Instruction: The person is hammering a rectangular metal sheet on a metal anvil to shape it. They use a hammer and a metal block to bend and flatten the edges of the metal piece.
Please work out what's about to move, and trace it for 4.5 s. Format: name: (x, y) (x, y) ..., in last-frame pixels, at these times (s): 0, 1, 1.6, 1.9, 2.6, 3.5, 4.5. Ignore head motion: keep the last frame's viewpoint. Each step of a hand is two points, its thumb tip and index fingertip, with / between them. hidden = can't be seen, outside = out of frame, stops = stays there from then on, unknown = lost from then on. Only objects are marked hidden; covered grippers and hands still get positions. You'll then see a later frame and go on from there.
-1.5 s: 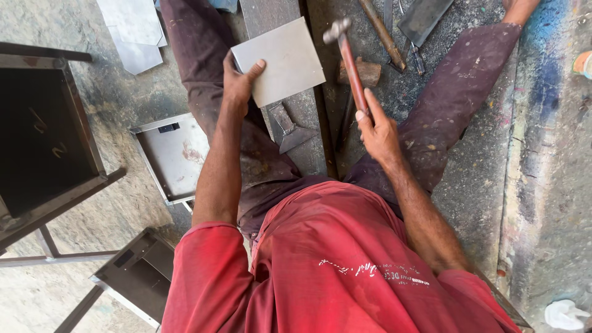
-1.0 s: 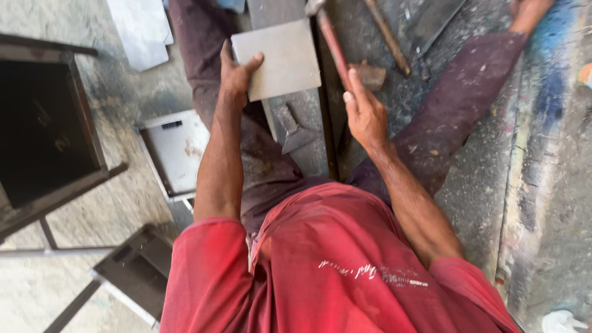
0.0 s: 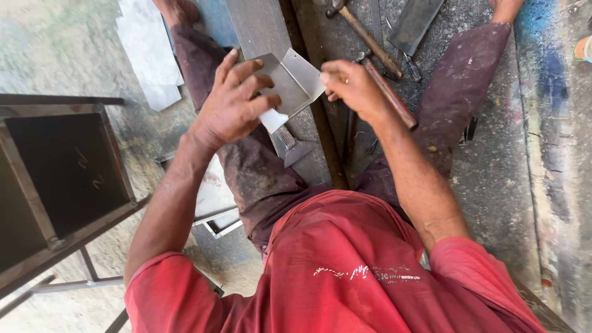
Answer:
bent metal sheet: (289, 85) (268, 46) (265, 52) (266, 51) (272, 58) (265, 45) (272, 18)
wooden mallet: (351, 125) (351, 125) (354, 103) (361, 106) (362, 106) (360, 103) (320, 31)
left hand: (257, 104)/(277, 103) (275, 59)/(267, 49) (269, 48)/(261, 48) (270, 47)/(264, 49) (274, 44)/(268, 48) (269, 45)/(263, 48) (275, 35)/(265, 30)
right hand: (324, 79)/(321, 71) (336, 106)/(345, 103) (344, 117)/(350, 118) (360, 127)/(360, 125) (360, 127)/(360, 127) (356, 126)/(355, 128) (334, 77)/(343, 51)

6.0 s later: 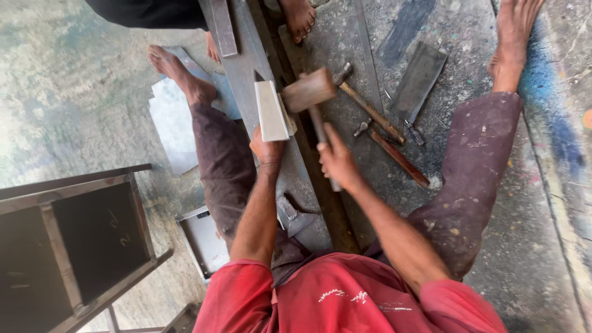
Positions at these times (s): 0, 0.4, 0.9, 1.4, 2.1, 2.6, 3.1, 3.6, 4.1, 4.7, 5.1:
bent metal sheet: (273, 110) (276, 106) (282, 98) (285, 96) (280, 95) stops
wooden mallet: (314, 106) (376, 88) (337, 117) (326, 110) (322, 98) (374, 92) (330, 116) (310, 95) (307, 73) (318, 78) (308, 109)
right hand: (320, 146)/(327, 123) (354, 138)/(374, 115) (337, 155)/(356, 130) (332, 147)/(341, 124) (333, 134)/(336, 117) (362, 132)/(361, 122) (341, 149)/(348, 129) (319, 131)/(324, 104) (319, 129)/(324, 100) (327, 133)/(337, 107) (325, 160)/(328, 134)

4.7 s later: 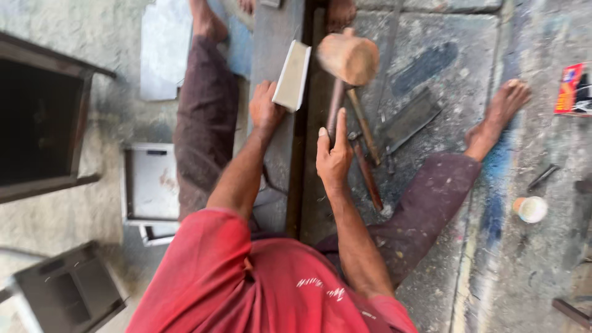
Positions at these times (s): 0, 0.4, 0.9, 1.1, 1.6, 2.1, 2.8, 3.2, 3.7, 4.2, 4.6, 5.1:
bent metal sheet: (292, 76) (293, 76) (294, 76) (293, 76) (292, 78) (291, 78) (282, 70) (230, 87) (213, 126) (232, 116) (236, 115) (232, 98)
red-handled ball-peen hammer: (367, 177) (367, 177) (367, 177) (367, 177) (367, 177) (367, 177) (367, 177) (367, 177) (367, 177) (367, 177) (367, 177) (363, 166)
wooden mallet: (343, 74) (318, 98) (314, 109) (314, 112) (334, 122) (319, 108) (327, 134) (323, 165) stops
left hand: (282, 94)/(279, 91) (282, 95)/(279, 91) (284, 95)/(279, 90) (280, 93)/(278, 91) (281, 95)/(278, 92) (281, 97)/(277, 93) (283, 94)/(278, 87) (251, 106)/(255, 120) (235, 116)/(234, 104) (263, 125)/(253, 104) (265, 122)/(255, 105) (250, 130)/(251, 126)
right hand: (325, 128)/(345, 109) (311, 152)/(325, 130) (309, 162)/(322, 139) (311, 161)/(324, 139) (320, 159)/(328, 141) (314, 146)/(325, 128) (322, 162)/(330, 146) (283, 140)/(292, 113) (252, 136)/(249, 129) (302, 146)/(310, 135) (314, 188)/(317, 181) (360, 176)/(367, 173)

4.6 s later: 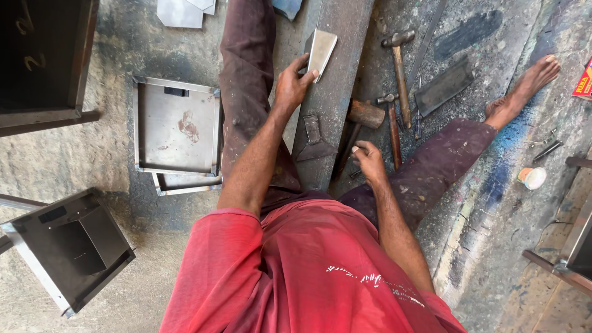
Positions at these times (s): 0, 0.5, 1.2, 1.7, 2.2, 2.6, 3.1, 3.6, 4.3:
bent metal sheet: (320, 56) (323, 43) stops
red-handled ball-peen hammer: (394, 133) (395, 127) (387, 137) (394, 148) (362, 175) (382, 143) (387, 62) (484, 55) (376, 55)
wide steel chisel block: (314, 140) (314, 140) (288, 109) (293, 49) (308, 51) (316, 56) (323, 52) (330, 44) (336, 33)
left hand: (319, 70)/(307, 49) (304, 77)/(299, 73) (301, 109)/(291, 108) (295, 49)/(294, 39) (320, 66)/(312, 44) (327, 73)/(322, 51) (333, 69)/(324, 41) (338, 59)/(331, 36) (342, 46)/(335, 24)
right hand: (352, 145)/(353, 138) (392, 137)/(396, 135) (379, 142)/(387, 140) (386, 154)/(388, 154) (363, 203)/(364, 192) (385, 177)/(395, 152) (399, 116)/(411, 86) (427, 119)/(440, 85) (386, 101)/(396, 65)

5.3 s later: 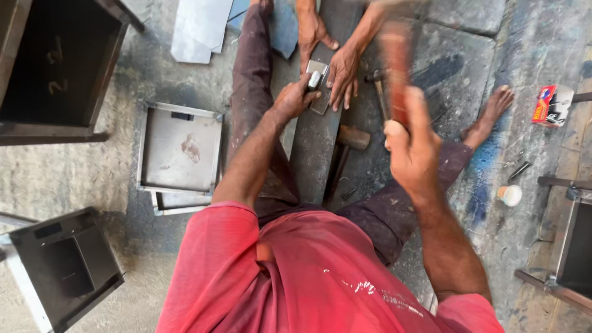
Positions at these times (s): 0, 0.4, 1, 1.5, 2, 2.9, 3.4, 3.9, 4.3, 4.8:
bent metal sheet: (315, 70) (315, 70) (315, 70) (310, 84) (308, 56) (291, 72) stops
red-handled ball-peen hammer: (396, 69) (373, 120) (358, 164) (380, 172) (371, 164) (347, 83) (342, 81) (340, 86) (339, 95) (340, 108)
wide steel chisel block: (314, 81) (304, 93) (313, 178) stops
left hand: (321, 93)/(316, 75) (312, 102)/(304, 88) (305, 164)/(295, 169) (297, 106)/(295, 95) (292, 80)/(303, 52) (280, 95)/(310, 78) (293, 97)/(313, 77) (291, 97)/(313, 76) (295, 96)/(316, 74) (302, 94)/(319, 71)
right hand: (390, 127)/(407, 95) (373, 160)/(383, 135) (358, 188)/(364, 170) (375, 193)/(383, 177) (366, 186)/(375, 170) (345, 112)/(356, 92) (342, 111)/(352, 90) (342, 121)/(350, 101) (343, 128)/(350, 109) (344, 139)/(351, 120)

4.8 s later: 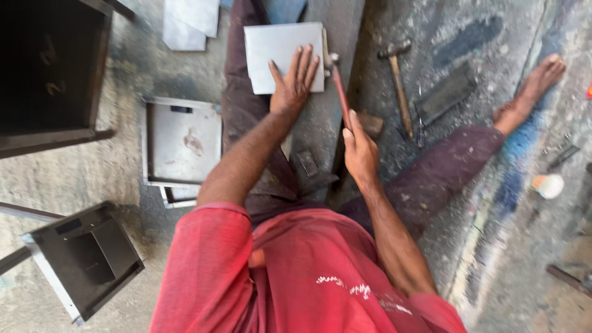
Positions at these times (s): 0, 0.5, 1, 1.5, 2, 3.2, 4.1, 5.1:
bent metal sheet: (286, 58) (286, 59) (291, 60) (294, 65) (309, 96) (319, 93) (315, 89) (300, 81)
red-handled ball-peen hammer: (341, 98) (341, 107) (338, 108) (370, 144) (375, 136) (377, 149) (387, 123) (330, 150)
left hand: (303, 80)/(319, 54) (302, 83)/(319, 56) (302, 47)/(290, 17) (303, 40)/(295, 37) (326, 75)/(308, 52) (331, 83)/(327, 73) (287, 83)/(275, 70) (282, 79)/(275, 72)
right hand: (347, 132)/(355, 111) (344, 141)/(351, 121) (342, 143)/(350, 122) (365, 171)/(376, 155) (371, 158)/(377, 142) (375, 158)/(382, 146) (384, 148)/(394, 126) (349, 187)/(350, 162)

